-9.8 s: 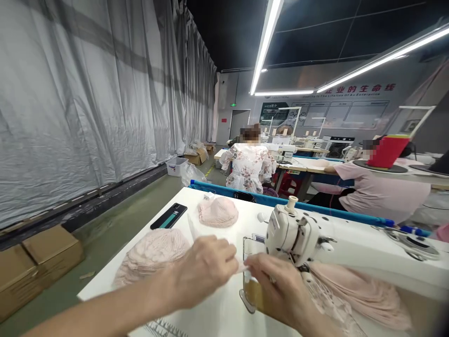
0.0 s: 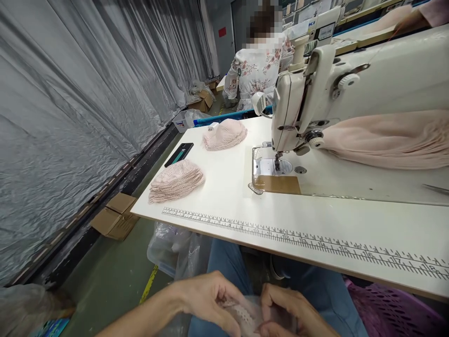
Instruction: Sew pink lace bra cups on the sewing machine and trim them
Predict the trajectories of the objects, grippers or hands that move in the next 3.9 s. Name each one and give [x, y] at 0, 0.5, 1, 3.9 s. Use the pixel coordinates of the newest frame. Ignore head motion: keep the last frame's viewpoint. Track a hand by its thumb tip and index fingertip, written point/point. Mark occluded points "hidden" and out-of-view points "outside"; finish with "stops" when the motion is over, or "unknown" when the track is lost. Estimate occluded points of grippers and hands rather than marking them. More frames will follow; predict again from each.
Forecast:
pink lace bra cup with sheer mesh: [243, 317] [258, 330] outside [263, 334]
left hand: outside/[257, 321] [255, 330]/[256, 323] outside outside

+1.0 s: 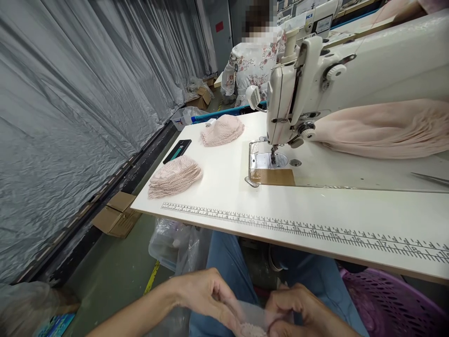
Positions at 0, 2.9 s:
pink lace bra cup with sheer mesh: [253, 324] [259, 315]
left hand: [241, 332]/[252, 322] [250, 319]/[254, 320]

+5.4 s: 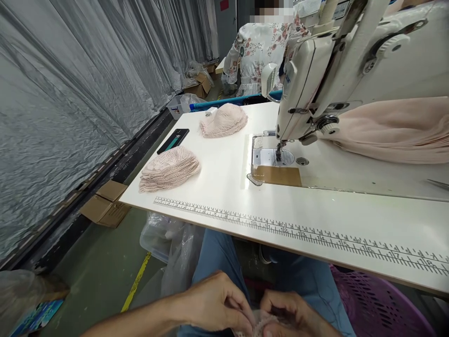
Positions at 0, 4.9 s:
pink lace bra cup with sheer mesh: [258, 324] [273, 331]
left hand: [253, 331]/[258, 330] outside
right hand: [258, 330]/[275, 331] outside

